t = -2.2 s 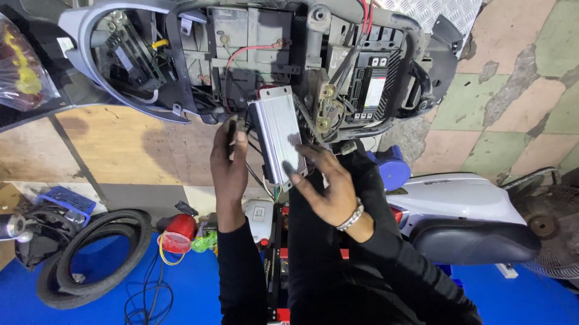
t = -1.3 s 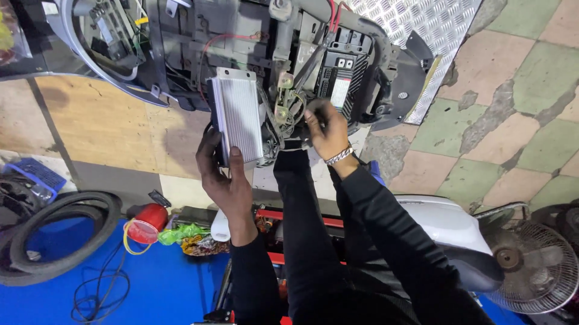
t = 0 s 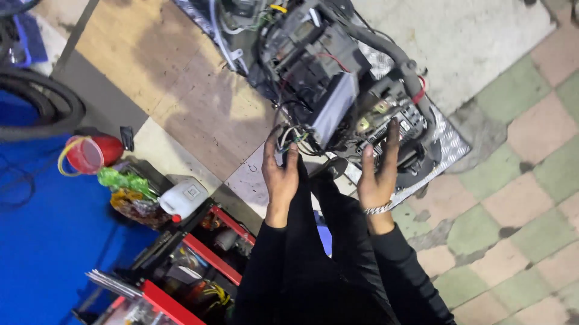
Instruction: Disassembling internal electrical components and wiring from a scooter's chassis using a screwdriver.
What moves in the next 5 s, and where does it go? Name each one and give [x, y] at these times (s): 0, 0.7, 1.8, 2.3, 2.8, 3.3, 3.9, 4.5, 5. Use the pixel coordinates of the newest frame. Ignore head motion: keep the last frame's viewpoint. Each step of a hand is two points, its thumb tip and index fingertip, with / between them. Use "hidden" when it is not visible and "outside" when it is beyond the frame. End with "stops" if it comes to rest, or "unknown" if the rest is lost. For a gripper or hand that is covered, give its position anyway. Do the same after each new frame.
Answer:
left hand: [296, 144]/[281, 130] [229, 228]/[233, 215] [287, 308]/[288, 299] [378, 270]/[378, 265] [452, 299]/[438, 282] outside outside outside outside
right hand: [368, 146]/[392, 122] [240, 238]/[234, 230] [304, 320]/[306, 300] [420, 297]/[412, 281] [464, 294]/[454, 280] outside outside outside outside

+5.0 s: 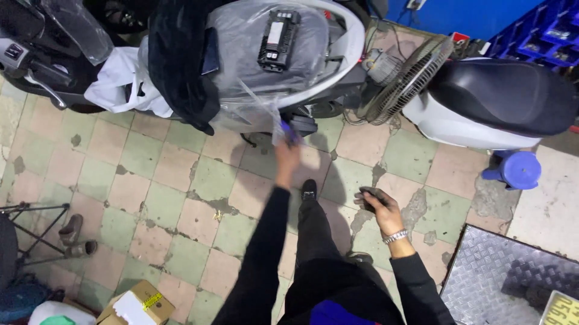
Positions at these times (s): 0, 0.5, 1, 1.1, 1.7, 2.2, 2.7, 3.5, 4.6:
blue-handled screwdriver: [285, 127] [449, 283] outside outside outside outside outside outside hidden
left hand: [298, 136]/[295, 135] [440, 305]/[436, 282] outside outside outside outside outside outside outside
right hand: [364, 193]/[361, 188] [439, 273]/[440, 266] outside outside outside outside outside outside outside

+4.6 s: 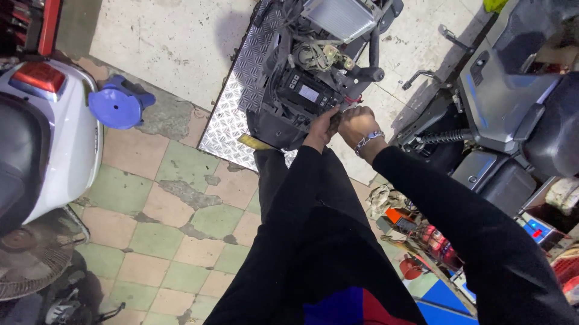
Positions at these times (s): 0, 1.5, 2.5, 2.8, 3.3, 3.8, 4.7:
left hand: [340, 106]/[342, 112] [325, 107]/[324, 103] [325, 107]/[323, 102] [323, 108]/[321, 105] [325, 106]/[321, 104] [329, 103]/[328, 99] [331, 102]/[336, 99]
right hand: [349, 127]/[349, 118] [337, 116]/[340, 112] [331, 118]/[330, 114] [331, 123]/[330, 115] [335, 121]/[331, 113] [336, 117]/[326, 114] [335, 113]/[335, 110]

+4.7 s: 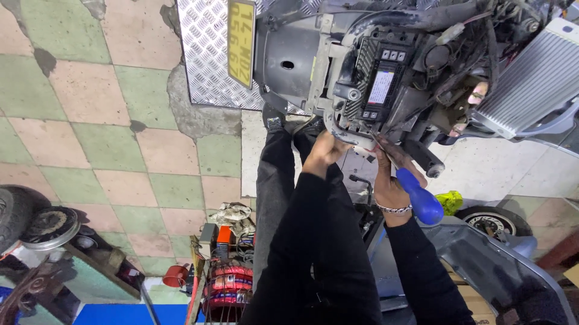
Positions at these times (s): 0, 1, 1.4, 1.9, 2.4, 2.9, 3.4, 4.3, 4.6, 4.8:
blue-handled screwdriver: [404, 175] [573, 175] [480, 92] [487, 79] [483, 77] [389, 116] [475, 28] [456, 44] [452, 51] [457, 49]
left hand: [343, 123]/[349, 127] [331, 126]/[333, 140] [319, 25]/[314, 54] outside/[356, 5] outside/[389, 20] outside/[391, 18] outside/[386, 19] [399, 6]/[372, 37] [398, 5]/[369, 38] [398, 6]/[367, 30]
right hand: [375, 147]/[378, 145] [496, 131]/[509, 127] [447, 50]/[448, 52] [454, 34]/[460, 35] [451, 35]/[456, 36] [387, 80]/[383, 80] [452, 44]/[479, 38] [448, 54]/[464, 24] [441, 99]/[439, 55] [447, 72]/[458, 34]

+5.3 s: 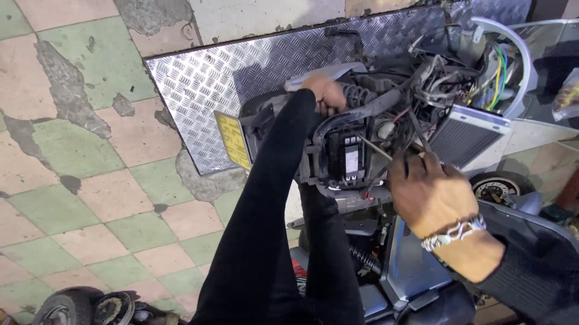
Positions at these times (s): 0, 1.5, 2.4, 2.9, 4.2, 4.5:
blue-handled screwdriver: [396, 162] [389, 169] [386, 169] [387, 167] [386, 169] [396, 182]
left hand: [340, 111]/[333, 112] [339, 114]/[336, 118] [340, 112]/[338, 119] [340, 110]/[336, 117] [325, 92]/[326, 90] [343, 108]/[341, 112]
right hand: [399, 161]/[401, 154] [388, 194]/[389, 157] [385, 176]/[383, 146] [388, 177]/[379, 151] [385, 177]/[390, 168] [397, 196]/[403, 181]

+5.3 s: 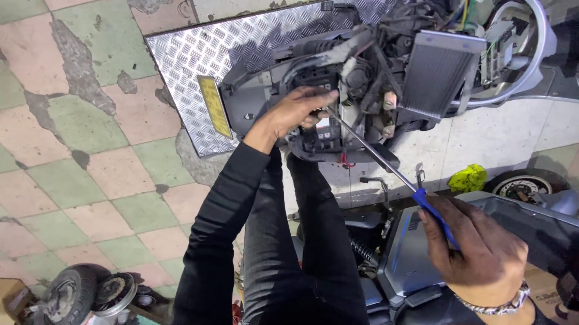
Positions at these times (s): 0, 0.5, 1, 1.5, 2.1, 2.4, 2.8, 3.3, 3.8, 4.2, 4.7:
blue-handled screwdriver: [420, 196] [446, 244] [451, 243] [427, 232] [335, 128] [333, 121] [352, 150] [216, 218] outside outside hidden
black controller with white label: [319, 122] [319, 122] [319, 122] [319, 109] [318, 108] [318, 105] [324, 133] [136, 229] outside outside hidden
left hand: [335, 96]/[339, 104] [347, 159]/[350, 161] [319, 133]/[305, 137] [331, 122]/[315, 136] [318, 134]/[299, 127] [325, 136]/[311, 135] [326, 163]/[312, 165] [130, 272]/[148, 259] outside outside outside
right hand: [422, 210]/[431, 197] [454, 258]/[456, 245] [443, 248]/[443, 240] [416, 236]/[415, 237] [325, 129]/[332, 124] [319, 124]/[327, 118] [328, 155]/[346, 157] [187, 229]/[211, 225] outside outside outside

